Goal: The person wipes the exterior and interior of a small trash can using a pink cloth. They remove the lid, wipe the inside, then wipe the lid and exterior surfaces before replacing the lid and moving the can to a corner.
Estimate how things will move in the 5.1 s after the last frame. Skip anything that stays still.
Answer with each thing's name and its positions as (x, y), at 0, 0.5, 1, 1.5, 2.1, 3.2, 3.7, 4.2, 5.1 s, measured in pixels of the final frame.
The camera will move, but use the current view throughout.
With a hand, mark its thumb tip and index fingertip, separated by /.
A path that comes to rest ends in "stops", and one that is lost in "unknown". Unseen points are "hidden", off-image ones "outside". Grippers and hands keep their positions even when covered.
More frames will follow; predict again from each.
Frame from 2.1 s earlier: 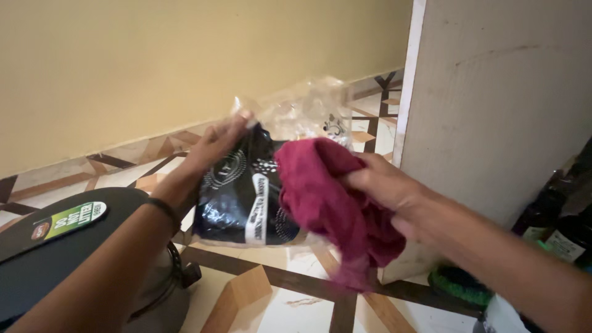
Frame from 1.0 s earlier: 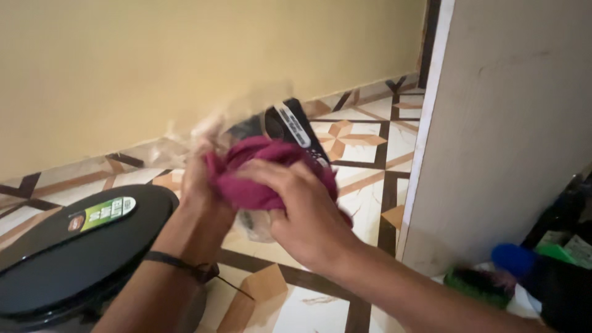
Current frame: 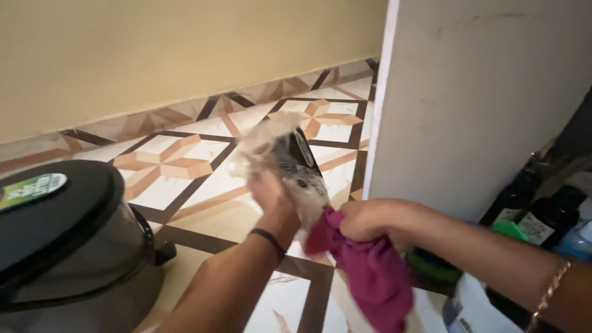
pink cloth: (370, 268) (348, 221) (247, 225) (334, 176) (358, 222) (202, 158) (201, 152) (149, 175) (162, 219)
black and clear plastic napkin packet: (289, 171) (337, 261) (266, 251) (270, 254) outside (202, 288) stops
gray pedal trash can with hinged black lid: (69, 250) (69, 250) outside (95, 218) (135, 249) (181, 222) (187, 229) (180, 230) (184, 222)
left hand: (270, 154)/(270, 147) (244, 209)/(237, 161) (133, 209)/(109, 170) (229, 201)/(231, 145) (254, 239)/(261, 180) (159, 173)/(157, 175) (151, 173)/(150, 181) (147, 174)/(152, 178) (158, 165)/(152, 172)
right hand: (343, 230)/(343, 225) (316, 191)/(326, 194) (240, 210)/(235, 193) (302, 221)/(302, 217) (325, 241)/(315, 209) (183, 149)/(183, 130) (208, 147)/(196, 148) (159, 167)/(150, 162) (166, 202)/(146, 174)

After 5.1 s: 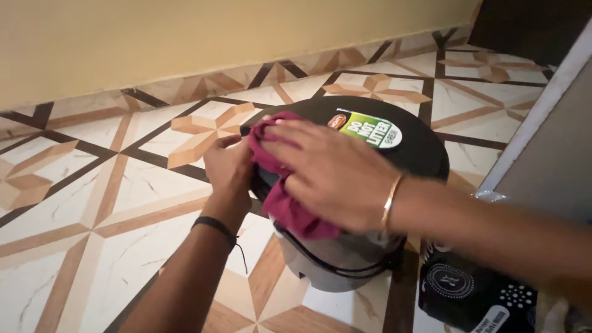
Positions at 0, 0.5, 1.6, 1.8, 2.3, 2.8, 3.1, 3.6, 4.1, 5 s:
pink cloth: (287, 190) (344, 181) (287, 124) (231, 180) (246, 150) (366, 173) (345, 172) (352, 189) (382, 163) (385, 170)
gray pedal trash can with hinged black lid: (342, 194) (325, 203) (319, 199) (332, 195) (347, 213) (320, 212) (318, 205) (318, 205) (316, 192) (297, 182)
left hand: (255, 131)/(239, 139) (254, 129)/(237, 138) (215, 141)/(228, 159) (197, 136)/(229, 152) (246, 137)/(247, 146) (242, 134)/(235, 138) (300, 130)/(296, 119) (299, 124)/(287, 111) (284, 123)/(235, 114) (272, 174)/(199, 174)
right hand: (296, 171)/(269, 137) (361, 160)/(328, 125) (297, 114)/(304, 120) (244, 189)/(244, 159) (254, 134)/(256, 131) (371, 161)/(337, 122) (358, 157)/(340, 130) (379, 192)/(372, 151) (393, 137)/(410, 142) (371, 142)/(409, 124)

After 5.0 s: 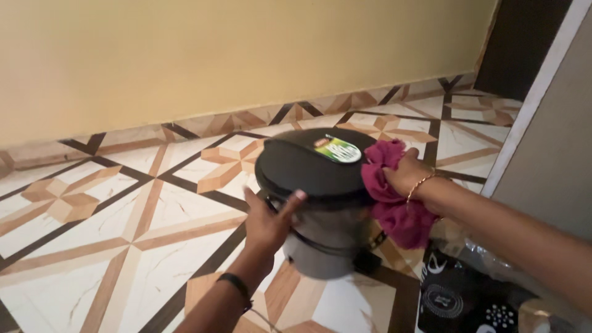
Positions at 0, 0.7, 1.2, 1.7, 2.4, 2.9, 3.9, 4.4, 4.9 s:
pink cloth: (393, 192) (363, 277) (374, 301) (348, 285) (371, 294) (391, 231) (371, 246) (341, 266) (280, 231)
gray pedal trash can with hinged black lid: (319, 199) (320, 194) (322, 200) (320, 190) (310, 191) (297, 198) (307, 218) (285, 194) (339, 217)
left hand: (302, 190)/(244, 190) (292, 215)/(289, 228) (305, 216)/(311, 164) (299, 192)/(307, 153) (244, 111)/(240, 105) (162, 84)/(163, 109) (218, 134)/(212, 138) (223, 82)/(228, 102) (347, 86)/(318, 112)
right hand: (380, 169)/(413, 154) (384, 280)/(354, 252) (376, 298)/(348, 277) (366, 282)/(351, 247) (371, 279)/(345, 248) (354, 186)/(365, 177) (361, 240)/(346, 229) (316, 253)/(296, 246) (273, 232)/(265, 242)

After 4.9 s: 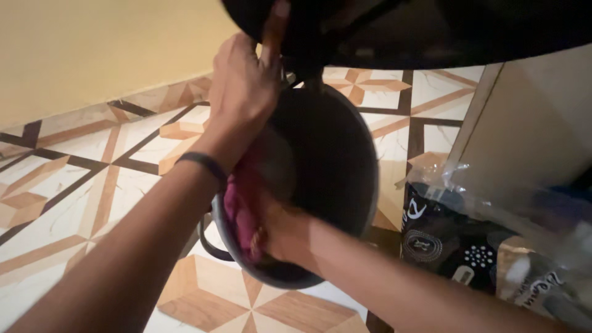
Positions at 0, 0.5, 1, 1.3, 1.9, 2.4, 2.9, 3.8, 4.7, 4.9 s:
pink cloth: (243, 208) (230, 276) (309, 269) (260, 199) (219, 200) (248, 103) (255, 101) (318, 162) (241, 208) (322, 175)
gray pedal trash can with hinged black lid: (296, 185) (279, 194) (292, 187) (289, 194) (273, 163) (304, 182) (321, 186) (298, 201) (298, 208) (310, 192)
left hand: (280, 18)/(258, 62) (269, 14)/(246, 66) (164, 25)/(197, 80) (158, 36)/(187, 105) (127, 53)/(170, 104) (141, 77)/(181, 133) (163, 72)/(202, 122) (189, 32)/(207, 102) (201, 64)/(207, 94) (203, 50)/(203, 77)
right hand: (234, 210)/(229, 222) (243, 247)/(232, 263) (235, 231)/(234, 222) (253, 204)/(231, 180) (246, 232)/(240, 214) (245, 199)/(242, 184) (246, 165)/(244, 152) (331, 206)/(329, 192) (258, 222)/(250, 217) (321, 216)/(307, 183)

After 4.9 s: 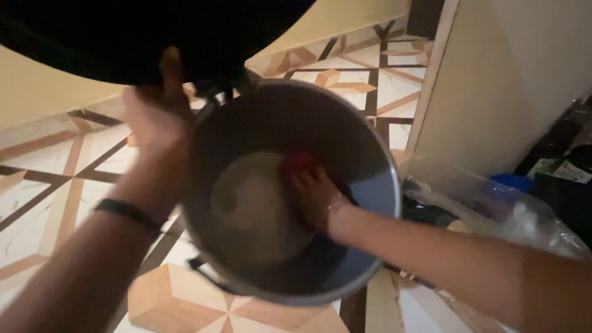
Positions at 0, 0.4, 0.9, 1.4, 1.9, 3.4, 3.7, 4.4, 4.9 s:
pink cloth: (301, 176) (249, 243) (281, 247) (305, 200) (256, 163) (320, 153) (240, 145) (248, 83) (226, 6)
gray pedal trash can with hinged black lid: (289, 192) (289, 191) (298, 201) (298, 201) (321, 191) (285, 191) (299, 195) (324, 204) (336, 195)
left hand: (174, 54)/(176, 81) (176, 69)/(174, 82) (177, 72)/(172, 78) (175, 83)/(162, 89) (201, 56)/(209, 67) (189, 57)/(178, 65) (195, 67)/(182, 88) (198, 137)/(169, 115) outside
right hand: (302, 217)/(287, 184) (245, 278)/(242, 255) (250, 274)/(246, 259) (285, 231)/(281, 218) (247, 238)/(248, 233) (334, 167)/(303, 154) (262, 114)/(249, 112) (245, 53)/(278, 48) (185, 20)/outside

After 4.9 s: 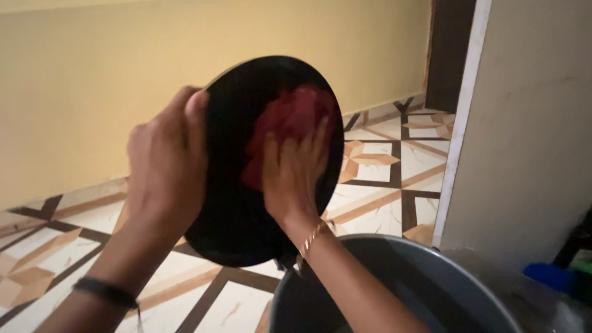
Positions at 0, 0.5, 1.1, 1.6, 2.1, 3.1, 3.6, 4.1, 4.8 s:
pink cloth: (289, 128) (245, 136) (251, 213) (280, 178) (258, 110) (303, 110) (284, 123) (319, 150) (241, 286)
gray pedal trash can with hinged black lid: (379, 291) (399, 291) (383, 290) (370, 293) (364, 313) (362, 304) (361, 325) outside (372, 332)
left hand: (200, 91)/(206, 105) (193, 87)/(200, 111) (183, 92)/(186, 122) (185, 94)/(186, 122) (210, 97)/(206, 117) (248, 145)/(244, 143) (216, 138)/(215, 151) (246, 150)/(246, 139) (250, 162)/(241, 150)
right hand: (258, 139)/(272, 123) (242, 167)/(232, 138) (254, 248)/(263, 218) (312, 172)/(309, 160) (243, 141)/(232, 145) (280, 126)/(313, 110) (274, 110)/(279, 110) (271, 156)/(276, 155) (244, 266)/(245, 251)

